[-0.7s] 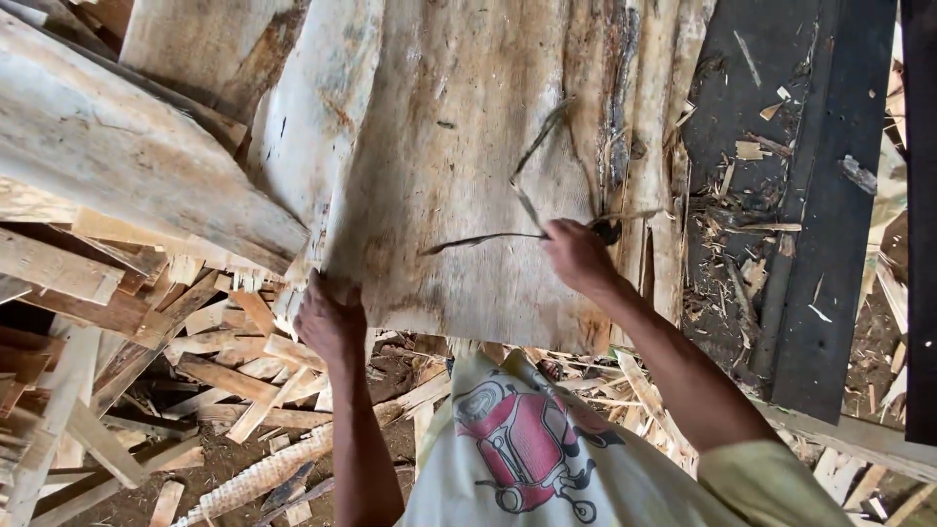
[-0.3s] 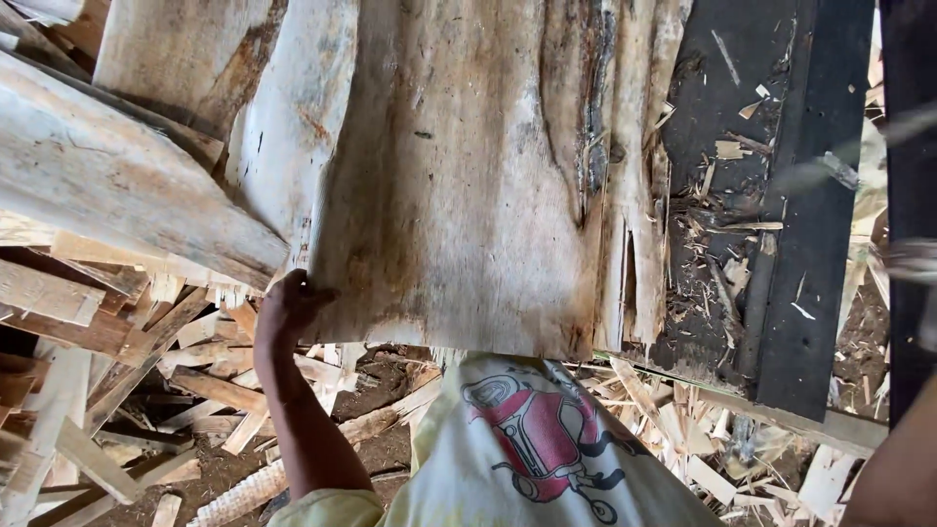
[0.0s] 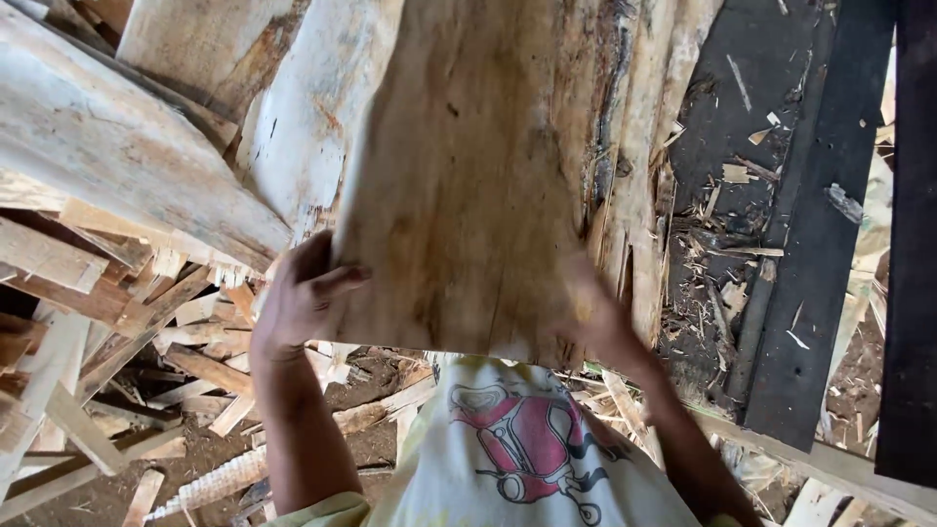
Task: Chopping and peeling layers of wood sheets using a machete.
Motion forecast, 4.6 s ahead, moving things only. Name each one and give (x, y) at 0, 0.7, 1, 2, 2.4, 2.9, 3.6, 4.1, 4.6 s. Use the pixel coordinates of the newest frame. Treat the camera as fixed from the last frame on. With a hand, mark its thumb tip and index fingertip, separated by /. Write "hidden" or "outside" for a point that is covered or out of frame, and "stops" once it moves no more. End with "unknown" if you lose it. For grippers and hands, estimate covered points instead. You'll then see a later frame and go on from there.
wide tan wood veneer sheet: (461, 183) (746, 203) (707, 211) (791, 234) (494, 136) (446, 184) (479, 164) (739, 205) (714, 249)
left hand: (364, 276)/(352, 267) (891, 473)/(887, 366) (622, 392)/(617, 307) (600, 383)/(618, 346) (421, 308)/(476, 247) (350, 276)/(378, 256) (459, 304)/(471, 291) (650, 405)/(657, 307) (418, 281)/(352, 258)
right hand: (568, 323)/(588, 260) (731, 402)/(749, 366) (744, 377)/(755, 364) (787, 350)/(801, 350) (497, 301)/(500, 265) (510, 323)/(542, 269) (551, 342)/(578, 278) (670, 380)/(683, 338) (670, 417)/(699, 408)

